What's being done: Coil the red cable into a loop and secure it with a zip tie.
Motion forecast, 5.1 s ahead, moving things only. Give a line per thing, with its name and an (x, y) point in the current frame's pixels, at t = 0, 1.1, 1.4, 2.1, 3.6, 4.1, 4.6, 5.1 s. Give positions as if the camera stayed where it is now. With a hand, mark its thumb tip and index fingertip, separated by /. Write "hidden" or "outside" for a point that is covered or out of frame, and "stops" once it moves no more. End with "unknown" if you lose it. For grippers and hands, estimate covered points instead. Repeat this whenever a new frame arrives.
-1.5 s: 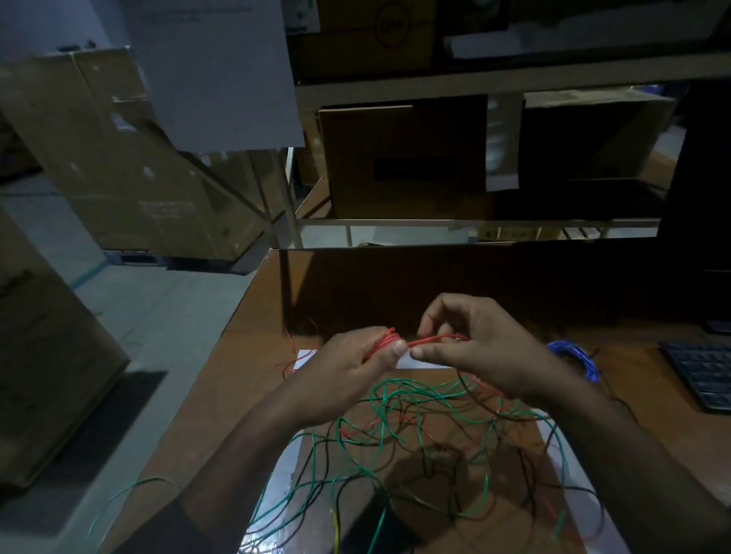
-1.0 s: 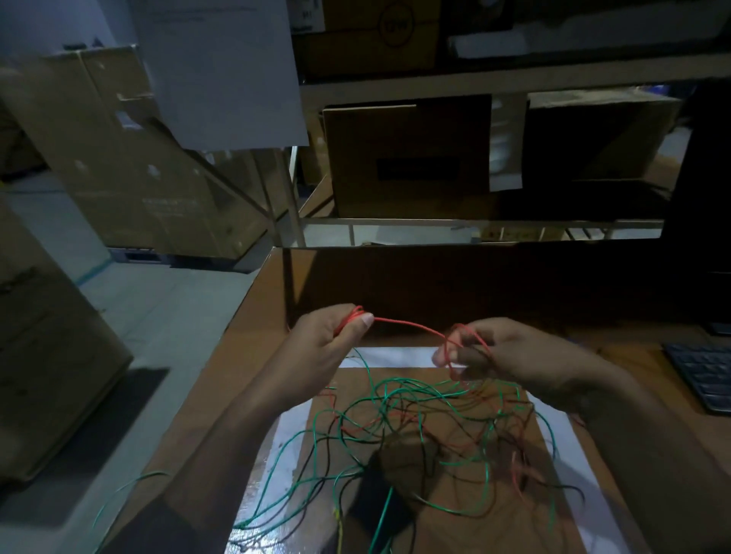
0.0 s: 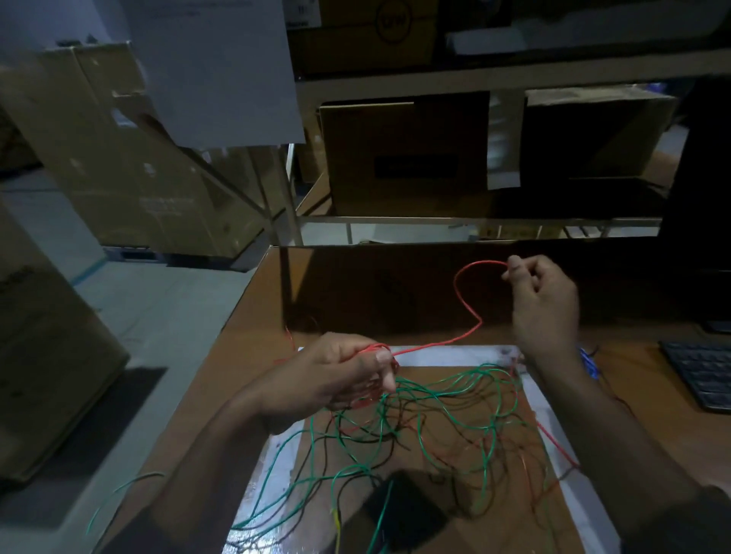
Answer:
red cable: (386, 356) (309, 308) (366, 317) (359, 327) (390, 318) (350, 301) (321, 267) (306, 268)
left hand: (385, 345)/(389, 380) (298, 264)/(316, 278) (365, 306)/(377, 329) (330, 293)/(324, 310) (380, 305)/(396, 338) (316, 275)/(312, 290) (272, 246)/(273, 260) (312, 267)/(346, 283)
right hand: (514, 255)/(502, 276) (390, 386)/(409, 402) (421, 311)/(429, 326) (426, 342)/(448, 338) (417, 289)/(427, 287) (418, 327)/(425, 338) (460, 320)/(459, 333) (409, 346)/(404, 365)

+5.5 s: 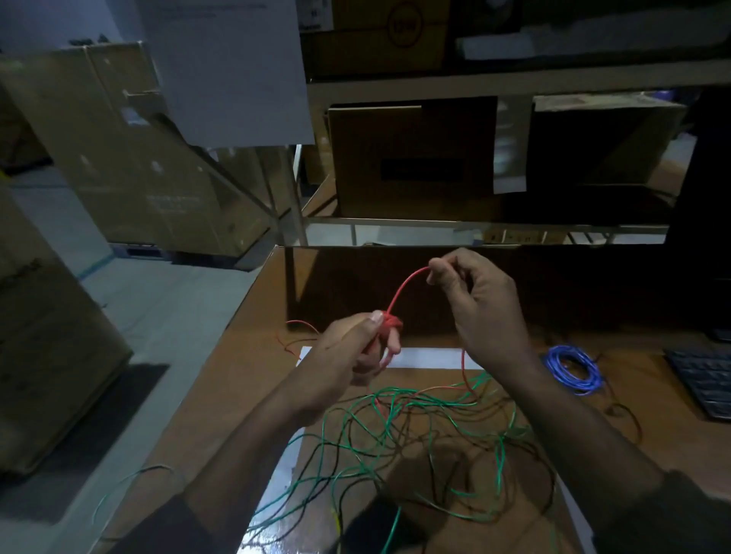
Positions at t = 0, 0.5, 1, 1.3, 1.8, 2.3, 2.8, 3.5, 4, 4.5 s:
red cable: (389, 327) (355, 303) (318, 309) (357, 304) (362, 309) (280, 274) (278, 271) (363, 326) (330, 289) (327, 284)
left hand: (378, 309)/(396, 346) (317, 273)/(323, 288) (301, 262)/(327, 276) (357, 298)/(366, 325) (318, 272)/(323, 293) (241, 254)/(243, 260) (281, 257)/(321, 264) (324, 289)/(332, 316) (290, 266)/(293, 280) (327, 280)/(347, 301)
right hand: (434, 260)/(430, 278) (439, 307)/(439, 324) (369, 441)/(352, 393) (396, 325)/(394, 332) (403, 320)/(412, 352) (432, 351)/(438, 372) (366, 394)/(379, 399) (411, 293)/(414, 317) (419, 372)/(410, 368) (369, 349)/(387, 359)

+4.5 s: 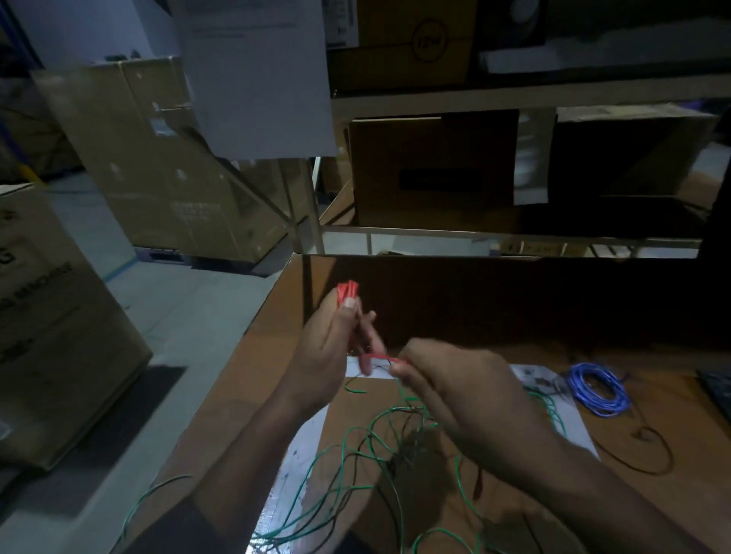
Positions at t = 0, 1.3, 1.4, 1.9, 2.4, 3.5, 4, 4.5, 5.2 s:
red cable: (348, 296) (379, 329) (384, 327) (364, 312) (377, 337) (408, 360) (420, 354) (422, 357) (434, 368)
left hand: (348, 292)/(368, 313) (343, 296)/(343, 324) (348, 295)/(353, 321) (368, 305)/(400, 321) (402, 345)/(389, 361) (384, 321)/(384, 365) (397, 327)/(416, 357) (414, 332)/(410, 369) (425, 339)/(435, 325)
right hand: (391, 364)/(408, 375) (441, 333)/(448, 353) (431, 350)/(436, 365) (386, 427)/(383, 425) (426, 403)/(413, 406) (434, 312)/(427, 334) (448, 314)/(428, 336) (437, 308)/(429, 333) (437, 338)/(443, 335)

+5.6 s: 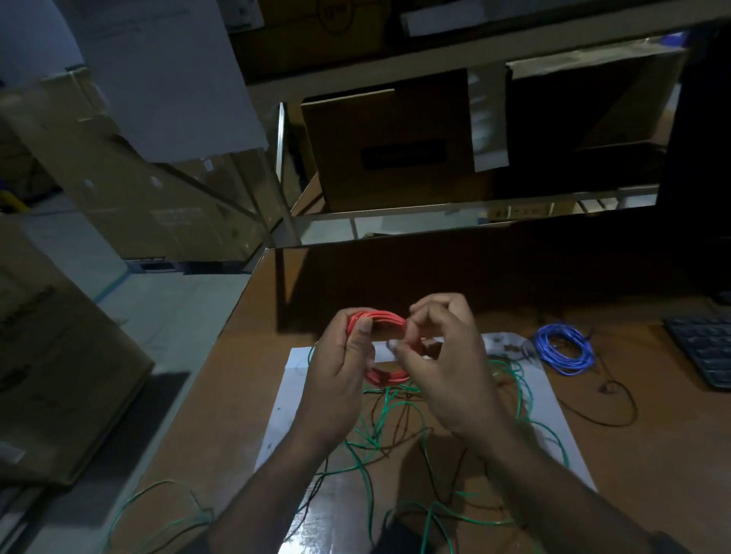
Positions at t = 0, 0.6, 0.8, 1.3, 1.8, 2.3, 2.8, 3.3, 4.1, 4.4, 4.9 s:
red cable: (383, 344) (439, 334) (445, 343) (466, 372) (482, 398) (530, 434) (577, 410) (598, 418) (574, 387) (560, 387) (561, 383)
black zip tie: (624, 424) (624, 424) (624, 424) (624, 424) (624, 424) (624, 424) (614, 423) (625, 423) (671, 393) (635, 400) (637, 412)
left hand: (366, 313)/(385, 318) (433, 311)/(446, 311) (434, 318)/(446, 318) (441, 349)/(453, 357) (482, 370)/(493, 404) (534, 399)/(546, 437) (562, 369)/(559, 407) (572, 382)/(585, 416) (554, 357)/(559, 392) (541, 356)/(550, 390) (542, 352)/(549, 388)
right hand: (394, 339)/(407, 337) (444, 333)/(446, 331) (457, 322)/(459, 342) (483, 325)/(477, 344) (494, 365)/(491, 360) (541, 385)/(541, 393) (626, 420)/(621, 409) (626, 422)/(628, 419) (654, 366)/(647, 351) (633, 376)/(627, 353) (652, 371)/(642, 362)

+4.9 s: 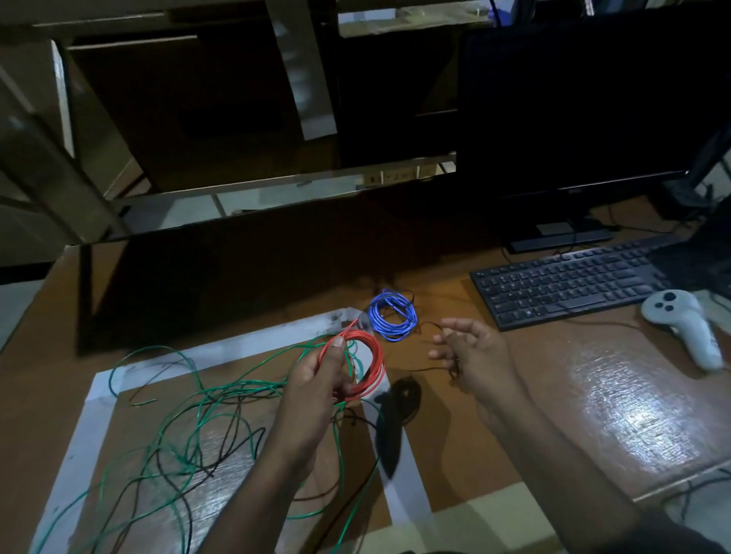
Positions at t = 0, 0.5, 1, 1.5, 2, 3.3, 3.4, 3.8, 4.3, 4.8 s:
red cable: (355, 363) (338, 346) (353, 358) stops
black zip tie: (435, 368) (376, 351) (360, 341) (329, 332) (347, 351) (371, 336) (371, 336) (374, 335) stops
left hand: (338, 334)/(344, 371) (318, 319)/(335, 343) (322, 317)/(345, 362) (330, 323)/(360, 323) (316, 320)/(345, 323) (361, 332)/(372, 332) (364, 334)/(372, 330) (364, 329)/(373, 320) (356, 329)/(364, 322) (359, 329)/(364, 324)
right hand: (446, 328)/(439, 321) (406, 355)/(385, 345) (399, 364)/(378, 353) (378, 358)/(371, 345) (380, 346)/(382, 341) (381, 329)/(383, 317) (384, 329)/(384, 317) (385, 323)/(392, 315) (398, 324)/(398, 319) (395, 334)/(386, 319)

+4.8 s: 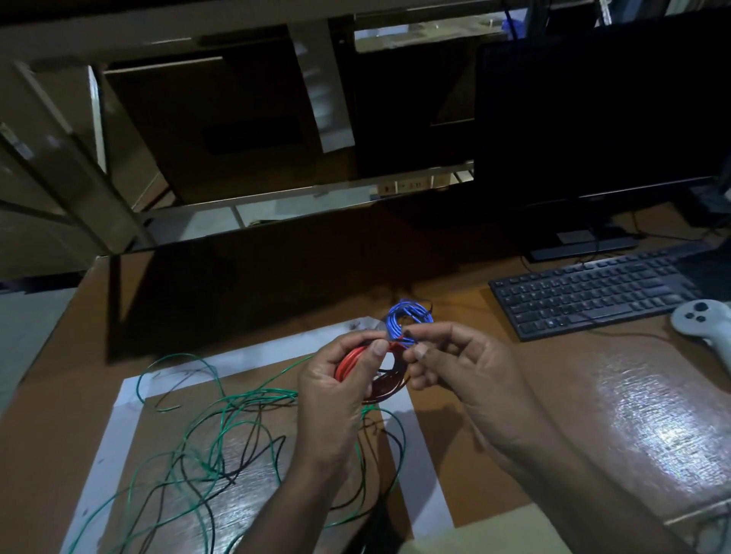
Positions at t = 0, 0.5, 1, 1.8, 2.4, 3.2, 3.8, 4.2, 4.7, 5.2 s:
black zip tie: (400, 343) (399, 341) (405, 339) (404, 337) (402, 336) (403, 332) (408, 330) stops
right hand: (418, 344)/(408, 329) (419, 337)/(410, 331) (412, 347)/(414, 342) (409, 344)/(409, 338) (409, 343)/(408, 337) (409, 342)/(402, 335) (412, 339)/(409, 330) (411, 341)/(408, 330) (409, 342)/(407, 332) (415, 341)/(413, 330)

